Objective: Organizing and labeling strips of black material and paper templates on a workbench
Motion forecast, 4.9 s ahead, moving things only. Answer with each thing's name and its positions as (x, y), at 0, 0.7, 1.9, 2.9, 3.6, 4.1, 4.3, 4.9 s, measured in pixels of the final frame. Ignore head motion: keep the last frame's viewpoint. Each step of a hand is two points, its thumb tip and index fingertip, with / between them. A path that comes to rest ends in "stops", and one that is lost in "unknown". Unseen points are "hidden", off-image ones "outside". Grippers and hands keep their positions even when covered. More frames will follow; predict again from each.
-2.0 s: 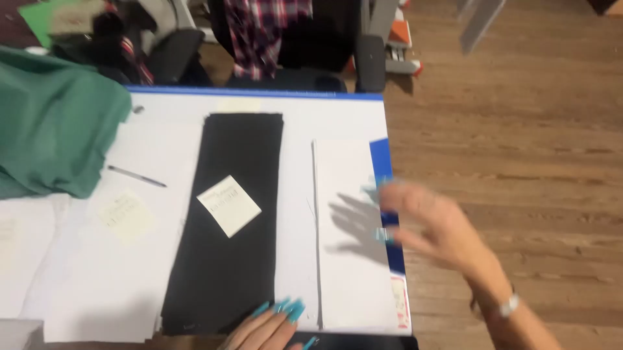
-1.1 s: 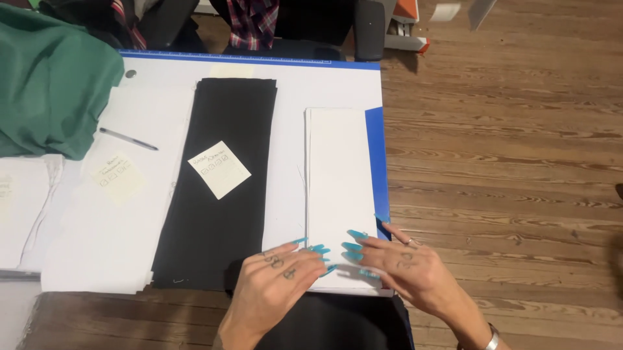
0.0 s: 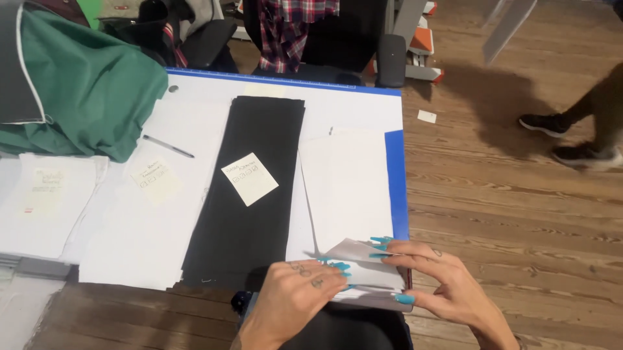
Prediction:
stack of white strips: (350, 216) (355, 210) (362, 208) (363, 210) (366, 204) stops
left hand: (346, 280)/(344, 282) (349, 258)/(335, 248) (356, 264)/(360, 259) (354, 254)/(352, 256) (352, 231)/(350, 230) (357, 298)/(369, 270) (360, 284)/(364, 277) (359, 262)/(360, 258)
right hand: (400, 292)/(385, 261) (383, 266)/(380, 249) (396, 288)/(385, 258) (399, 252)/(390, 251) (397, 240)/(396, 225) (412, 221)/(398, 220) (412, 244)/(392, 236) (399, 262)/(390, 259)

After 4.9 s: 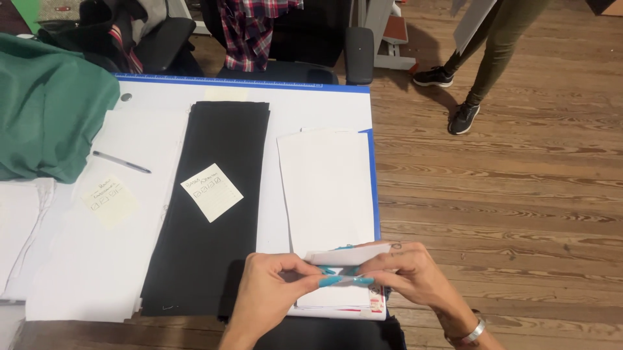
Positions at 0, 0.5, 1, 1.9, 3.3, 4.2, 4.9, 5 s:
stack of white strips: (329, 219) (330, 216) (330, 213) (330, 214) (330, 204) stops
left hand: (325, 279)/(325, 275) (322, 315)/(330, 279) (322, 288)/(323, 290) (322, 253)/(305, 270) (325, 305)/(337, 271) (324, 277)/(322, 272) (319, 267)/(321, 251) (319, 242)/(318, 238)
right hand: (366, 276)/(357, 273) (376, 220)/(377, 206) (373, 258)/(351, 241) (356, 274)/(349, 267) (366, 195)/(377, 174) (361, 261)/(349, 254) (366, 221)/(370, 237) (375, 224)/(362, 227)

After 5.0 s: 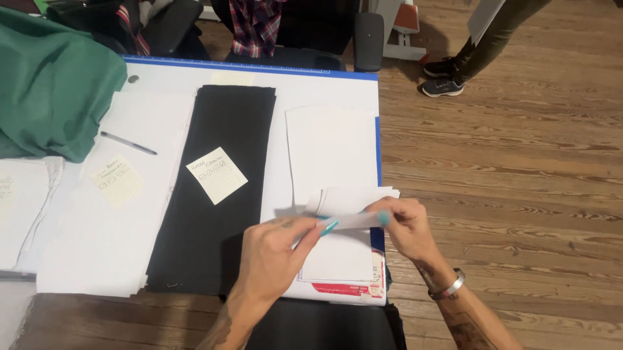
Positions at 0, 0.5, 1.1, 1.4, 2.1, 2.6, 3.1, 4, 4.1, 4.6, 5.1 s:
left hand: (322, 227)/(322, 223) (322, 285)/(336, 250) (320, 243)/(316, 249) (332, 271)/(307, 267) (322, 257)/(324, 257) (322, 214)/(316, 220) (335, 285)/(342, 252) (329, 265)/(341, 248) (330, 261)/(341, 249) (325, 203)/(313, 237) (330, 215)/(307, 251)
right hand: (379, 212)/(366, 215) (358, 199)/(346, 199) (361, 258)/(341, 230) (362, 192)/(387, 159) (359, 227)/(353, 195) (377, 196)/(352, 197) (354, 206)/(344, 192) (349, 201)/(342, 194) (349, 202)/(342, 196) (358, 197)/(353, 210) (364, 193)/(382, 219)

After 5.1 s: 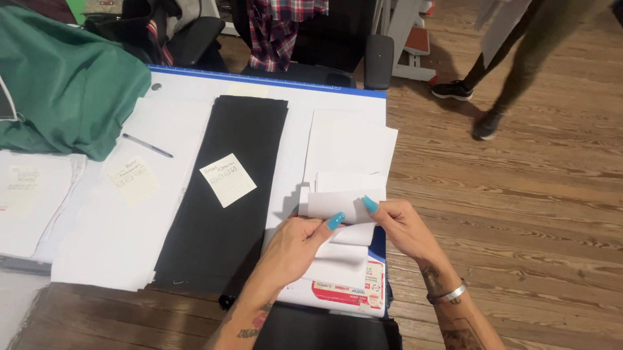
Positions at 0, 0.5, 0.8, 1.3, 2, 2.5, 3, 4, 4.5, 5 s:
left hand: (334, 221)/(311, 254) (306, 245)/(304, 232) (322, 282)/(342, 242) (327, 263)/(342, 248) (325, 277)/(325, 257) (320, 272)/(335, 250) (319, 205)/(317, 222) (323, 282)/(340, 256) (325, 250)/(341, 244) (302, 231)/(296, 231)
right hand: (368, 203)/(385, 229) (365, 196)/(361, 182) (355, 195)/(358, 171) (356, 199)/(354, 180) (359, 200)/(370, 158) (351, 200)/(354, 171) (376, 207)/(358, 189) (349, 207)/(346, 181) (350, 211)/(345, 186) (361, 198)/(352, 189)

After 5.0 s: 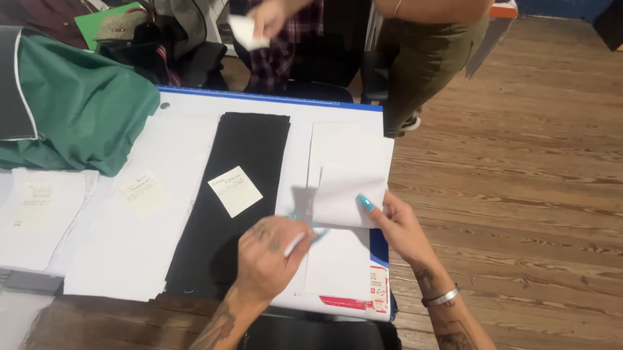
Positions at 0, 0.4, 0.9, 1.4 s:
left hand: (311, 234)/(306, 234) (332, 284)/(347, 257) (335, 221)/(312, 249) (273, 239)/(278, 233)
right hand: (365, 204)/(355, 196) (360, 203)/(350, 190) (368, 208)/(352, 203) (370, 262)/(352, 222)

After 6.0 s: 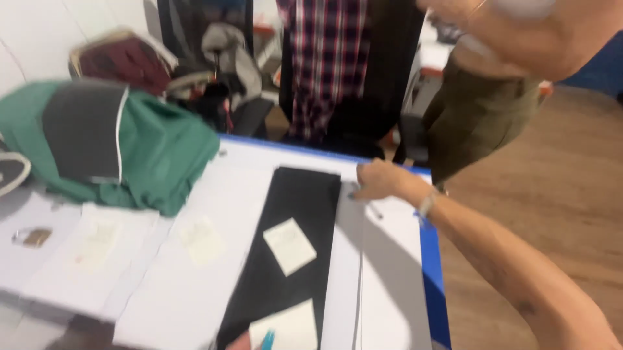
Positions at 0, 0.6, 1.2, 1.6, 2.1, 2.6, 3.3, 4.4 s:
ballpoint pen: (370, 204) (412, 241) (479, 299) (430, 306) (411, 323) (408, 325) (409, 324) (429, 307)
pale yellow sticky note: hidden outside (383, 331) stops
right hand: (354, 197)/(366, 187) (479, 215)/(462, 194) (450, 294)/(440, 297) (406, 308)/(403, 311) (387, 325)/(390, 333) (385, 327)/(387, 336) (387, 322)/(390, 331) (401, 305)/(412, 337)

